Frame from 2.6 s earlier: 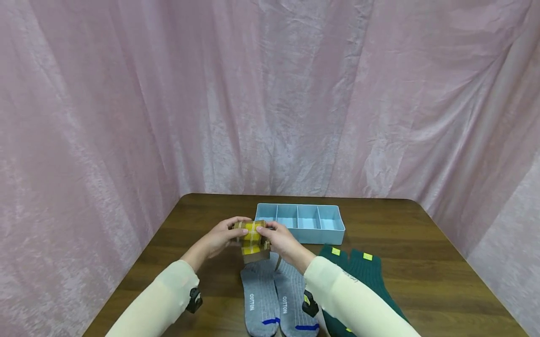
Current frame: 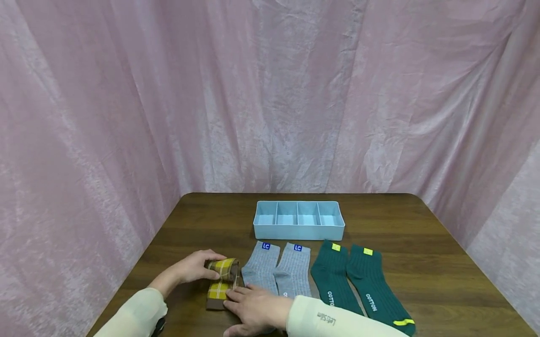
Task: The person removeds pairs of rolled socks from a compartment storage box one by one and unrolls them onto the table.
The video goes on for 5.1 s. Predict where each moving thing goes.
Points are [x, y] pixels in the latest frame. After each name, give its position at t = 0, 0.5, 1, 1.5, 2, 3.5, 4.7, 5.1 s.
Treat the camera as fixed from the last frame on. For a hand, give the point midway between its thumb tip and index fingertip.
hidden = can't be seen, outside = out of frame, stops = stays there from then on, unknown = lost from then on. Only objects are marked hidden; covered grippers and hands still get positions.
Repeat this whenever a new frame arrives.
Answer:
pair of yellow plaid socks: [222, 282] [224, 276] [226, 273] [226, 270] [227, 269] [228, 263] [229, 258] [227, 258]
left hand: [223, 266] [222, 252] [227, 250] [227, 246] [227, 246] [223, 228] [229, 228] [222, 229]
right hand: [222, 316] [223, 318] [223, 318] [220, 304] [221, 306] unknown

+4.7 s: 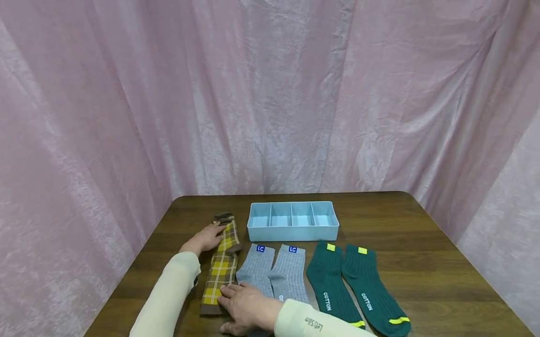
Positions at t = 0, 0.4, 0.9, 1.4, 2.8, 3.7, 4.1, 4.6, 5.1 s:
pair of yellow plaid socks: [224, 262] [221, 262] [210, 260] [210, 254] [202, 257] [199, 257] [195, 269] [195, 269] [204, 273]
left hand: [223, 231] [215, 232] [193, 237] [185, 244] [184, 250] [181, 263] [184, 273] [194, 266] [205, 266]
right hand: [216, 312] [214, 309] [216, 298] [222, 283] [218, 288] [222, 273] [229, 266] [225, 272] [228, 272]

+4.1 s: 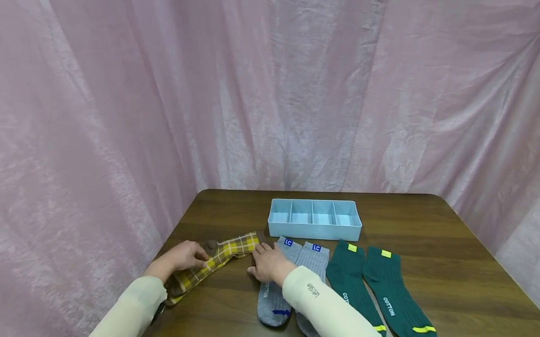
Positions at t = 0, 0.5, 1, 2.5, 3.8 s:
pair of yellow plaid socks: [216, 259] [216, 260] [225, 265] [238, 268] [232, 268]
left hand: [206, 262] [216, 257] [226, 257] [226, 250] [221, 259]

